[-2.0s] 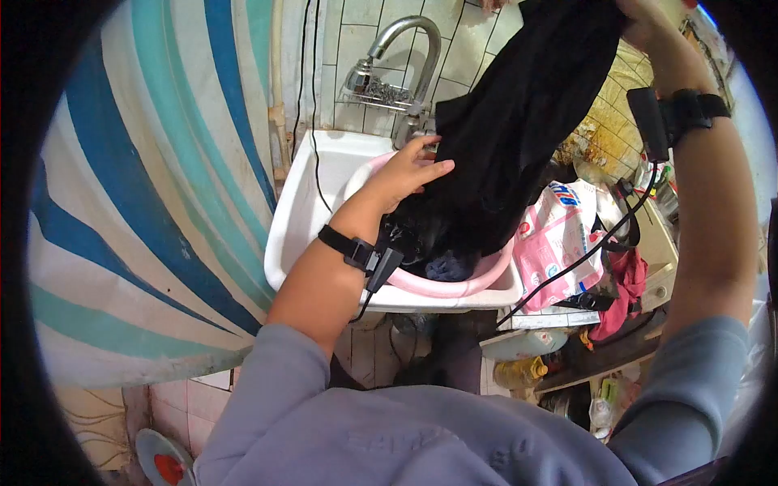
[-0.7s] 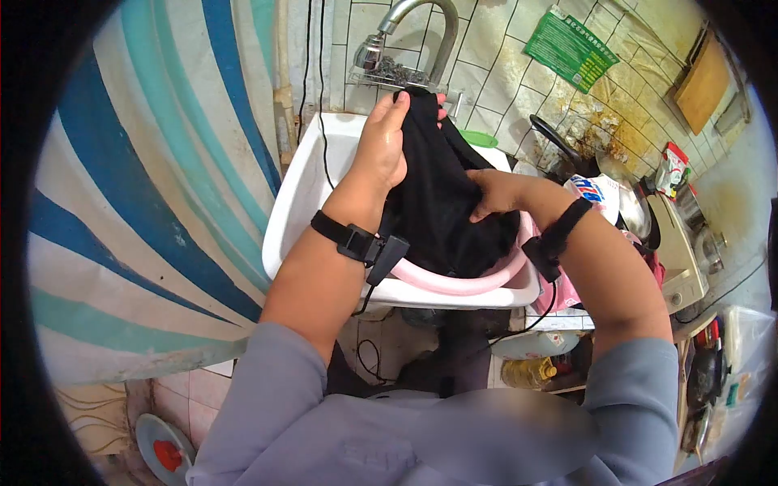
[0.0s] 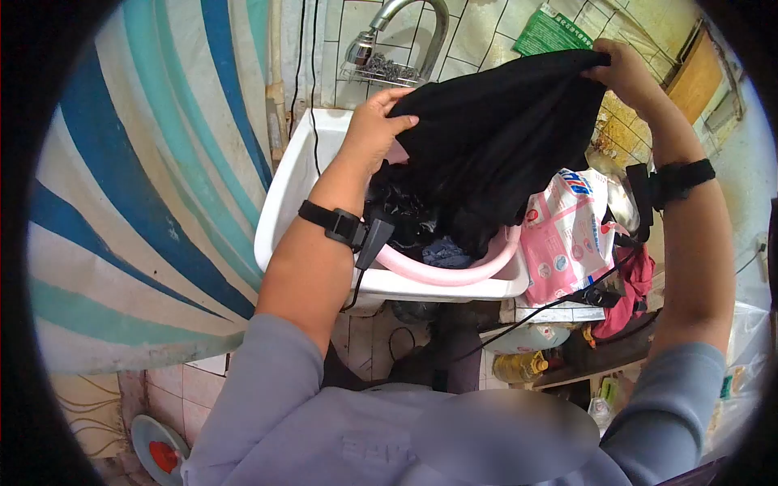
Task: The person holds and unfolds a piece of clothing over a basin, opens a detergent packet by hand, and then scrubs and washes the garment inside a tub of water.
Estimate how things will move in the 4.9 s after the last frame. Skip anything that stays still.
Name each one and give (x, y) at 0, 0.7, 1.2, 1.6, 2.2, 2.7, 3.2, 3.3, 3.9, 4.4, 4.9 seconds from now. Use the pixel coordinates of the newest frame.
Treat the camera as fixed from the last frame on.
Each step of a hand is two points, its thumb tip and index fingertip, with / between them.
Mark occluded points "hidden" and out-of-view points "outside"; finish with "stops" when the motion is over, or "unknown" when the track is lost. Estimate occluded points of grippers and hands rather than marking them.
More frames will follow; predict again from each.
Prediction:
black garment: (492, 146) (471, 180) (445, 166) (442, 177) (461, 187) (446, 190) (434, 205) (438, 206) stops
pink and white detergent packet: (569, 237) (569, 237) (569, 237) (569, 237) (569, 237) (569, 237) (585, 229) (587, 231) (590, 237) (605, 235) (603, 239)
left hand: (418, 118)/(416, 89) (480, 161)/(465, 135) (412, 100)/(443, 105) (401, 90)/(441, 98) (461, 143)/(439, 144) (406, 127)/(396, 116) (399, 140)/(395, 143) (401, 139)/(407, 134) (418, 167)/(409, 163) (424, 132)/(419, 134) (426, 139)/(421, 143)
right hand: (587, 70)/(590, 56) (507, 53)/(499, 61) (484, 106)/(477, 102) (464, 177)/(452, 158) (502, 118)/(496, 111) (510, 155)/(511, 150) (628, 219)/(629, 229) (629, 234)/(632, 240) (599, 244)/(592, 237) (629, 221)/(629, 217) (605, 263)/(602, 261)

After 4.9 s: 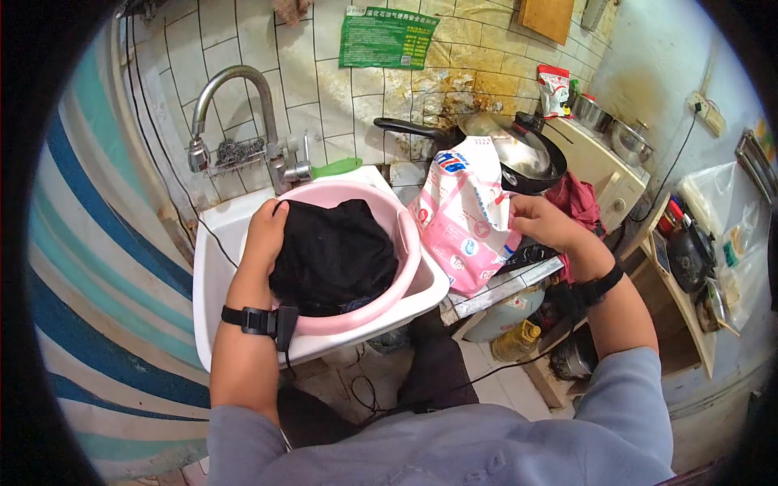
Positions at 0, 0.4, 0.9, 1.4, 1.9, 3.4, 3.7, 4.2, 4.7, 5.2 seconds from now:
right hand: (513, 224)/(510, 224) (496, 180)/(495, 177) (507, 202)/(528, 197) (489, 201)/(495, 198) (497, 196)/(484, 200) (490, 190)/(476, 195) (496, 196)/(502, 195) (478, 181)/(480, 182) (546, 187)/(541, 194) (516, 193)/(514, 196)

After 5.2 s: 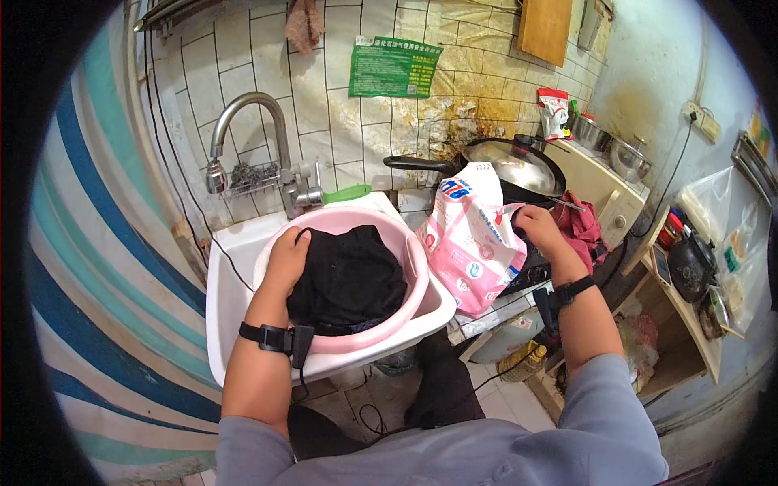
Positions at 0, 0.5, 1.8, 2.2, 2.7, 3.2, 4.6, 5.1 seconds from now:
pink and white detergent packet: (473, 238) (459, 244) (492, 233) (483, 237) (475, 243) (470, 242) (443, 256) (300, 318)
right hand: (518, 216)/(517, 219) (457, 255)/(457, 239) (505, 242)/(501, 236) (488, 255)/(482, 238) (482, 259)/(487, 253) (493, 265)/(489, 268) (489, 225)/(482, 220) (419, 166)/(422, 172)

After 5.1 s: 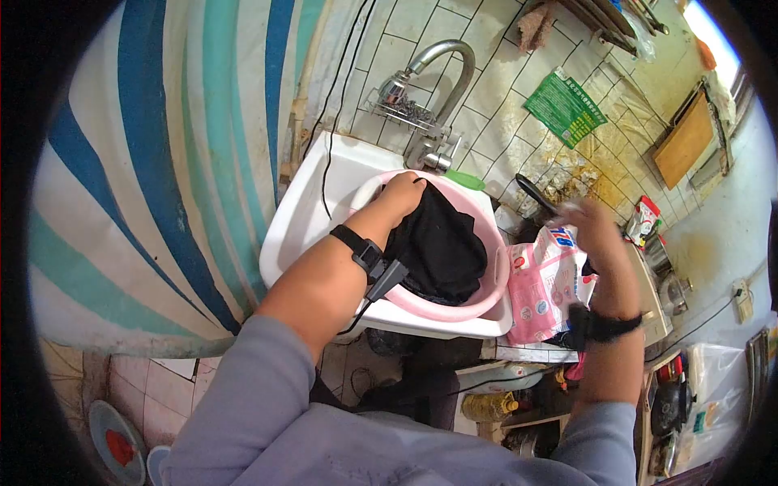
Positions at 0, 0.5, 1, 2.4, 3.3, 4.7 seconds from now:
black garment: (435, 247) (439, 248) (431, 248) (430, 266) (435, 248) (438, 233)
left hand: (424, 178)/(418, 181) (423, 179)/(419, 181) (418, 180)/(413, 180) (400, 231)/(427, 224) (422, 214)/(414, 209) (418, 156)/(423, 166)
right hand: (568, 206)/(564, 210) (505, 192)/(507, 195) (435, 252)/(452, 207) (434, 246)/(420, 241) (452, 208)/(455, 208) (460, 225)/(461, 220)

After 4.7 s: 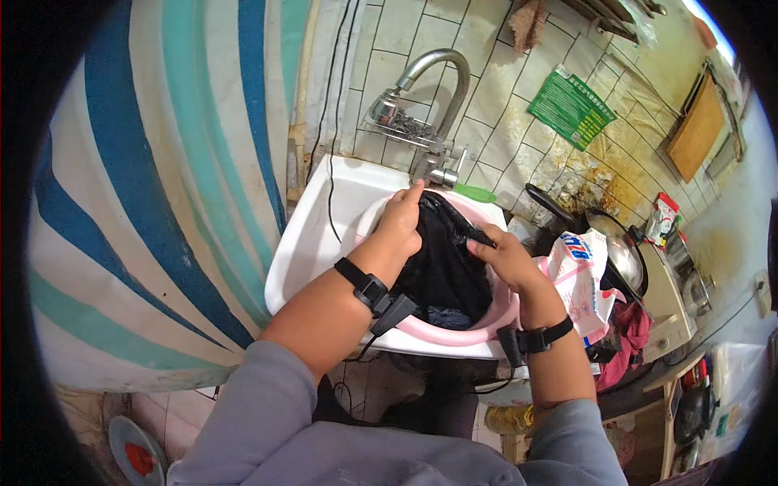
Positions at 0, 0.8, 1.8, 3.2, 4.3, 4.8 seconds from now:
black garment: (445, 255) (440, 270) (444, 268) (439, 264) (443, 278) (444, 273)
left hand: (419, 176)/(427, 185) (437, 198)/(453, 207) (424, 182)/(436, 193) (421, 179)/(435, 189) (435, 193)/(446, 201) (451, 196)/(456, 206)
right hand: (466, 247)/(469, 240) (448, 208)/(452, 208) (449, 209)/(444, 198) (443, 220)/(448, 198) (449, 206)/(449, 212) (458, 208)/(462, 200)

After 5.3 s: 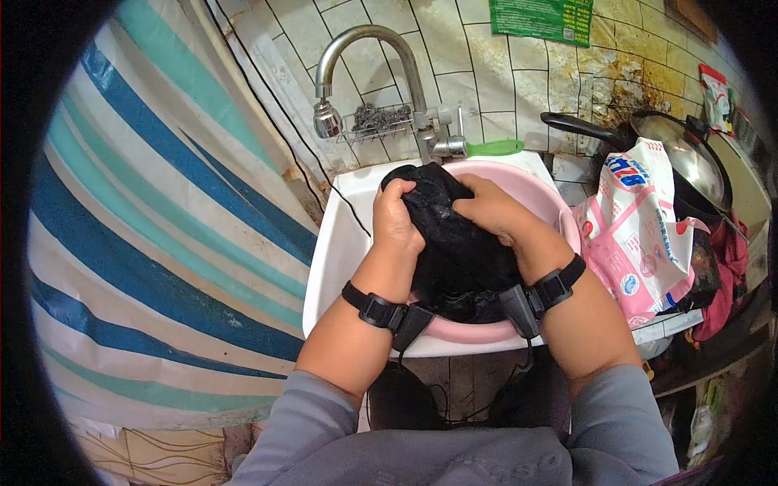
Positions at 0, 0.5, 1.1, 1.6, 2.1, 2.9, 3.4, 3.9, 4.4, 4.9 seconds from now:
black garment: (459, 245) (466, 245) (459, 244) (467, 240) (455, 237) (460, 269) (468, 266) (472, 256) (470, 263) (470, 248)
left hand: (410, 176)/(421, 171) (462, 203)/(463, 193) (433, 192)/(431, 176) (453, 216)/(458, 208) (414, 170)/(412, 154) (427, 173)/(455, 181) (434, 183)/(455, 190) (440, 174)/(464, 178) (444, 184)/(461, 184) (433, 167)/(453, 175)
right hand: (448, 202)/(445, 196) (478, 166)/(487, 154) (455, 198)/(462, 182) (494, 145)/(508, 143) (437, 192)/(445, 175) (423, 192)/(440, 189) (429, 186)/(441, 188) (449, 164)/(461, 175) (451, 174)/(459, 178) (459, 162)/(464, 173)

